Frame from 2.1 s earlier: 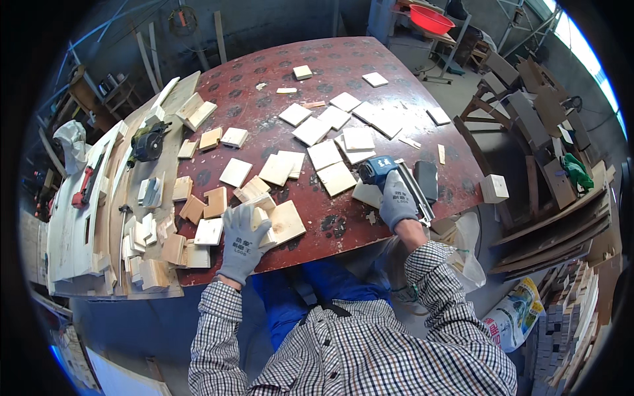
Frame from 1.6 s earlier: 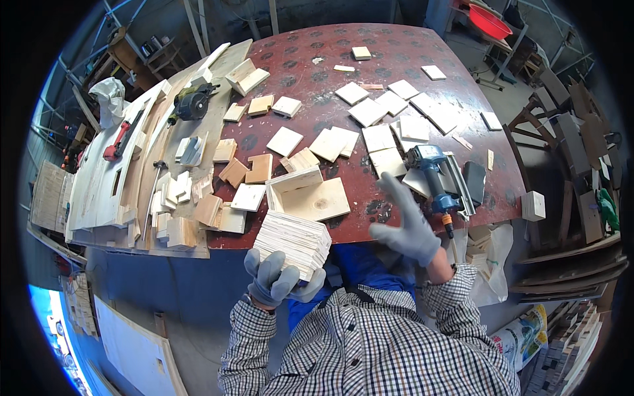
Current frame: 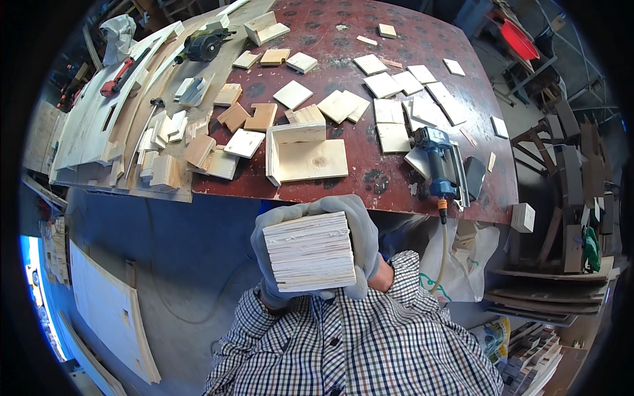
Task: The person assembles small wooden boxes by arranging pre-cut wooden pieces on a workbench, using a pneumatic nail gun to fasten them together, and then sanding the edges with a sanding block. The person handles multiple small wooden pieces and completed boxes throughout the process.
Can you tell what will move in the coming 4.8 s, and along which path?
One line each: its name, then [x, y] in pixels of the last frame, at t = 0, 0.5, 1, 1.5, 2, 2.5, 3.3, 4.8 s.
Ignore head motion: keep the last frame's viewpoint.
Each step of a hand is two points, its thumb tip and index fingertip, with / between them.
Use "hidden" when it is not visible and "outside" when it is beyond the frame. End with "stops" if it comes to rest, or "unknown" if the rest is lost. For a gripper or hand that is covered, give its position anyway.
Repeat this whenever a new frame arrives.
layered plywood block: [310, 252] [320, 258] [324, 255] [324, 254] [338, 221] [269, 218] [243, 237] [271, 227]
dark gray sanding block: [474, 178] [474, 178] [474, 178] [474, 178] [474, 178] [474, 178] [470, 167] [286, 216]
left hand: [334, 291]/[290, 212] [343, 296]/[302, 214] [344, 299]/[301, 215] [346, 301]/[273, 214] [312, 282]/[256, 190] [258, 246]/[261, 209] [227, 257]/[225, 231] [268, 237]/[272, 202]
right hand: [339, 296]/[330, 200] [330, 286]/[334, 207] [346, 288]/[338, 206] [345, 275]/[333, 198] [331, 228]/[329, 189] [321, 224]/[320, 187] [460, 165]/[477, 176] [304, 242]/[295, 193]

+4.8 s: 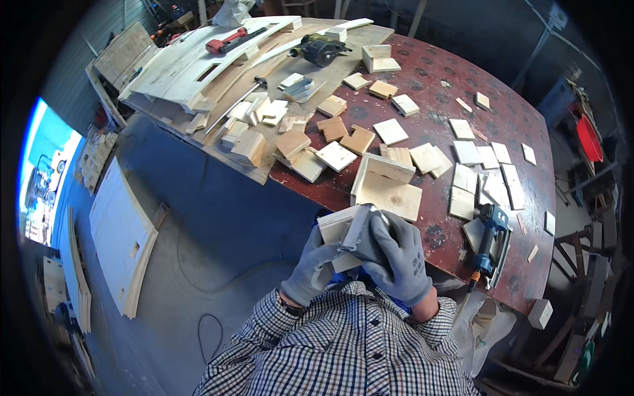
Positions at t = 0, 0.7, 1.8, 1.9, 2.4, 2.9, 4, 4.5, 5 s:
layered plywood block: [342, 238] [336, 238] [308, 257] [311, 246] [293, 216] [331, 252] [312, 235] [319, 232] [327, 238]
dark gray sanding block: [365, 234] [392, 230] [351, 229] [366, 227] [363, 263] [373, 201] [344, 224] [348, 222] [354, 210]
left hand: [339, 244]/[349, 217] [323, 243]/[335, 219] [267, 239]/[307, 219] [267, 236]/[312, 221] [256, 220]/[293, 199] [293, 241]/[331, 224] [319, 237]/[323, 215] [340, 248]/[332, 215] [345, 249]/[329, 218]
right hand: [367, 262]/[380, 217] [390, 253]/[400, 211] [352, 265]/[361, 207] [367, 248]/[374, 204] [382, 256]/[363, 229] [387, 193]/[370, 177] [346, 258]/[359, 198] [344, 250]/[351, 204] [348, 234]/[360, 194]

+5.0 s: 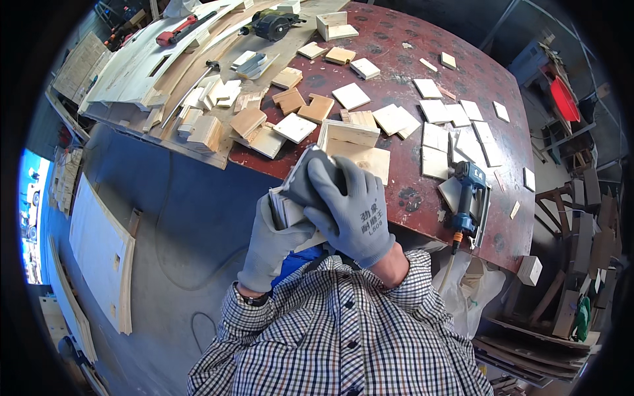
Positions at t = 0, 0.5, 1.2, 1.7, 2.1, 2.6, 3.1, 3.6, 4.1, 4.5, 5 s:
layered plywood block: [292, 215] [302, 206] [277, 203] [277, 206] [273, 205] [269, 199] [281, 219] [276, 217] [271, 226] [266, 191] [291, 217]
dark gray sanding block: [312, 180] [335, 163] [353, 190] [349, 188] [334, 183] [304, 200] [319, 168] [320, 165] [284, 185] [335, 212] [329, 196]
left hand: [311, 223]/[292, 193] [316, 233]/[281, 186] [288, 232]/[272, 205] [282, 232]/[283, 225] [281, 231]/[276, 220] [302, 228]/[260, 198] [300, 242]/[251, 216] [299, 243]/[249, 220] [305, 230]/[261, 199] [286, 218]/[234, 180] [298, 238]/[272, 193]
right hand: [311, 207]/[318, 162] [333, 184]/[345, 142] [354, 221]/[362, 166] [347, 223]/[360, 170] [332, 222]/[346, 164] [312, 252]/[324, 181] [322, 217]/[340, 146] [321, 217]/[345, 143] [297, 243]/[303, 163] [333, 253]/[343, 193] [327, 228]/[337, 176]

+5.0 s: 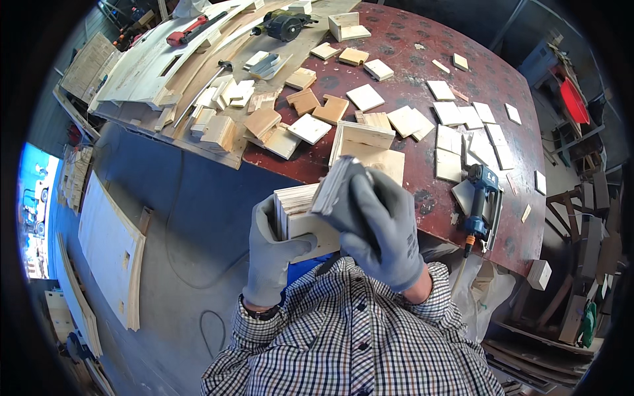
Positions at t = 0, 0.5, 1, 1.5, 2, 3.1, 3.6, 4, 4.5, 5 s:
layered plywood block: [305, 220] [289, 207] [276, 228] [282, 240] [274, 217] [291, 194] [276, 184] [270, 184] [266, 185] [280, 195]
dark gray sanding block: [344, 199] [321, 206] [313, 212] [310, 212] [330, 224] [378, 167] [351, 205] [335, 215] [348, 204] [364, 189]
left hand: [312, 240]/[285, 196] [311, 237]/[292, 197] [262, 231]/[286, 204] [239, 230]/[286, 199] [229, 222]/[265, 188] [265, 212]/[287, 189] [262, 200]/[269, 179] [260, 198]/[271, 179] [255, 200]/[265, 179] [258, 210]/[279, 183]
right hand: [342, 231]/[352, 179] [332, 231]/[323, 200] [318, 255]/[321, 194] [320, 252]/[320, 191] [345, 236]/[337, 190] [360, 187]/[390, 147] [340, 233]/[357, 193] [335, 241]/[336, 209] [340, 234]/[354, 193] [351, 210]/[377, 168]

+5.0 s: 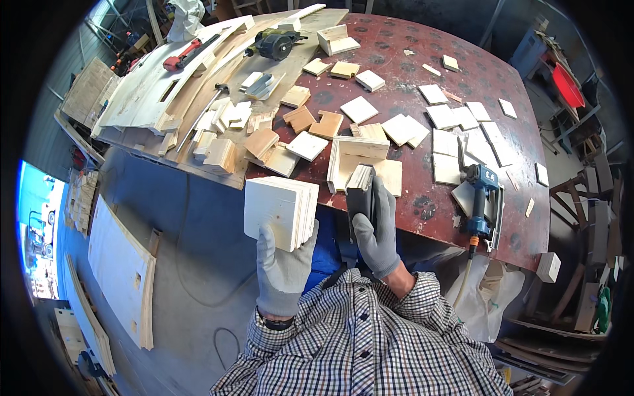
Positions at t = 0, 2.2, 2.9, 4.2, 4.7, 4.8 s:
layered plywood block: [281, 212] [273, 261] [288, 250] [281, 260] [289, 253] [287, 251]
dark gray sanding block: [361, 200] [352, 202] [321, 210] [341, 197] [321, 217] [309, 227]
left hand: [261, 227]/[280, 200] [267, 290]/[256, 232] [240, 263]/[261, 228] [231, 256]/[266, 226] [283, 279]/[273, 220] [286, 277]/[273, 219]
right hand: [350, 221]/[372, 179] [357, 211]/[353, 173] [336, 205]/[318, 181] [344, 225]/[345, 179] [334, 246]/[320, 201] [324, 258]/[307, 209]

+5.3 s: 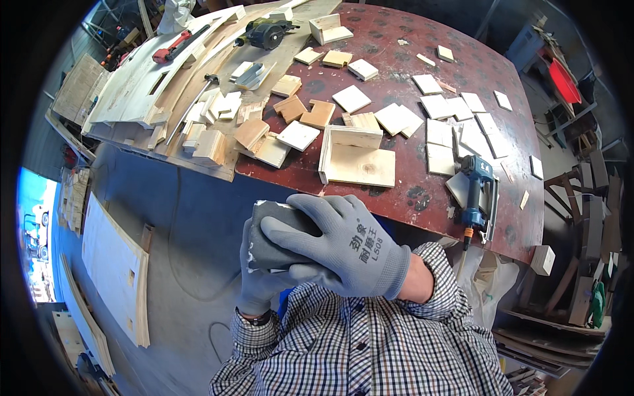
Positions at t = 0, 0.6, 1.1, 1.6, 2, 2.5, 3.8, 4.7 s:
layered plywood block: [287, 245] [294, 245] [275, 240] [282, 216] [292, 214] [285, 219] [316, 197] [271, 187]
dark gray sanding block: [279, 236] [326, 196] [335, 195] [333, 212] [320, 178] [319, 188] [371, 196] [363, 232]
left hand: [305, 276]/[273, 215] [318, 283]/[265, 217] [287, 279]/[237, 216] [306, 227]/[275, 200] [258, 217]/[293, 199] [251, 224]/[285, 203] [350, 227]/[344, 188] [285, 207]/[264, 187]
right hand: [302, 270]/[271, 224] [333, 220]/[335, 177] [340, 216]/[343, 172] [353, 216]/[333, 185] [333, 189]/[329, 150] [333, 188]/[321, 166] [385, 201]/[379, 162] [384, 241]/[367, 198]

